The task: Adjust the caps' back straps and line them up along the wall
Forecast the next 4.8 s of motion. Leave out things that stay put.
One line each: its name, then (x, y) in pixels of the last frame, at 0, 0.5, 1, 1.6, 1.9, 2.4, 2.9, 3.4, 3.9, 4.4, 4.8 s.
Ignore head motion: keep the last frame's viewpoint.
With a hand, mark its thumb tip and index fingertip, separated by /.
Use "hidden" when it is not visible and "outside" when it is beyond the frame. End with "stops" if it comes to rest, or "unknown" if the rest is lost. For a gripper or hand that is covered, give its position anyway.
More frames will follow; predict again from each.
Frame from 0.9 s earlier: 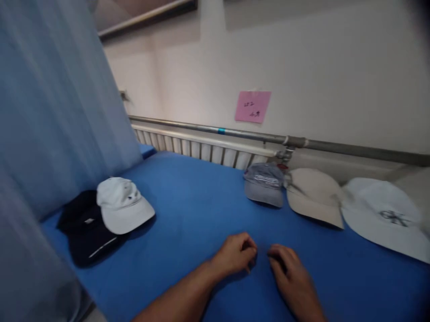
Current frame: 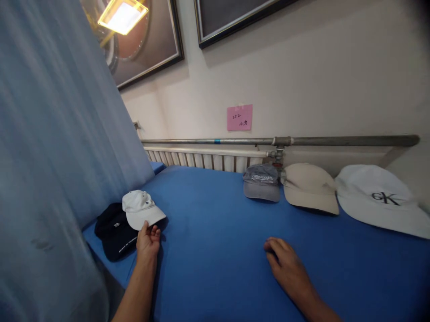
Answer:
white baseball cap with dark polo logo: (142, 209) (240, 194) (279, 257) (268, 247) (239, 243) (237, 239) (244, 249) (244, 249) (246, 255) stops
left hand: (149, 221)/(148, 223) (221, 228)/(221, 228) (240, 214)/(235, 204) (259, 258)/(262, 251) (227, 226)/(227, 224) (225, 221)/(229, 219) (238, 235)/(240, 234) (239, 244)/(240, 242) (243, 246)/(241, 252) (247, 251)/(240, 256) (249, 256)/(240, 258)
right hand: (267, 251)/(262, 251) (295, 241)/(288, 231) unknown

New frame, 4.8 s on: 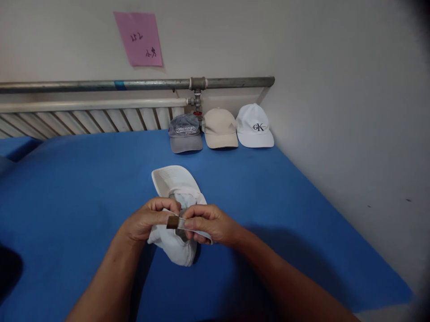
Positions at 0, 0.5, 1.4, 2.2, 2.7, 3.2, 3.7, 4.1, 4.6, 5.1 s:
left hand: (177, 215)/(170, 221) (179, 215)/(174, 220) (182, 216)/(177, 219) (182, 222)/(177, 222) (167, 191)/(178, 208) (171, 230)/(163, 235) (174, 229)/(166, 241) (180, 227)/(173, 238) (178, 225)/(171, 239) (176, 225)/(167, 240)
right hand: (184, 223)/(183, 225) (185, 221)/(187, 225) (184, 224)/(190, 215) (190, 229)/(190, 215) (189, 223)/(191, 214) (190, 226)/(191, 221) (190, 231)/(190, 228) (176, 241)/(175, 230) (182, 237)/(176, 228) (182, 238)/(181, 227)

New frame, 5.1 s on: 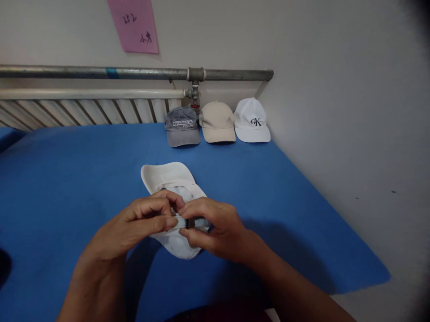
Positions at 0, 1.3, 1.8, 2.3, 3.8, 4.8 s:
white baseball cap with dark polo logo: (177, 204) (179, 204) (181, 203) (180, 205) (178, 213) (172, 205)
left hand: (176, 218)/(167, 233) (190, 226)/(191, 214) (192, 225)/(192, 217) (186, 235)/(189, 211) (171, 222)/(181, 209) (177, 228)/(186, 223)
right hand: (182, 230)/(181, 220) (194, 216)/(197, 205) (196, 216)/(201, 207) (199, 217)/(201, 209) (191, 217)/(199, 220) (191, 219)/(191, 222)

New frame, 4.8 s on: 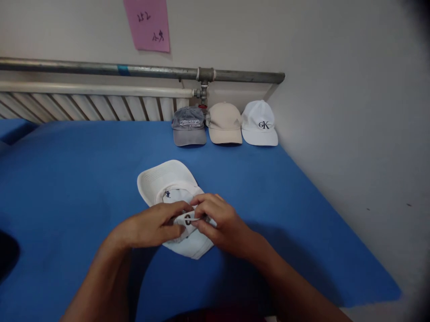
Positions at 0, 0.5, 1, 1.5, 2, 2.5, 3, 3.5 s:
white baseball cap with dark polo logo: (177, 204) (178, 205) (180, 213) (181, 214) (179, 213) (180, 214) (185, 216) (188, 216)
left hand: (182, 227)/(191, 223) (186, 213)/(197, 212) (184, 206)/(188, 199) (193, 212)/(187, 198) (197, 214)/(192, 201) (195, 213)/(191, 201) (190, 207)/(184, 200) (191, 201)/(198, 199)
right hand: (196, 219)/(196, 222) (195, 223)/(200, 223) (196, 219)/(197, 220) (198, 213)/(202, 218) (199, 213)/(197, 221) (202, 213)/(201, 216) (206, 214)/(203, 210) (209, 211)/(208, 209)

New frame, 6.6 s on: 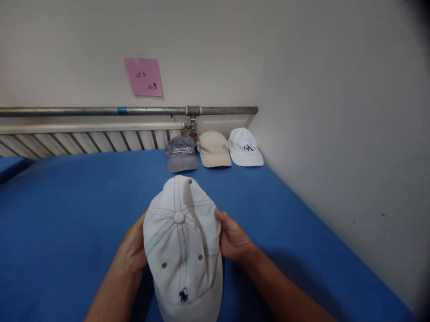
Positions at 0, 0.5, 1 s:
right hand: (210, 209)/(200, 211) (223, 204)/(204, 211) (224, 198)/(210, 202)

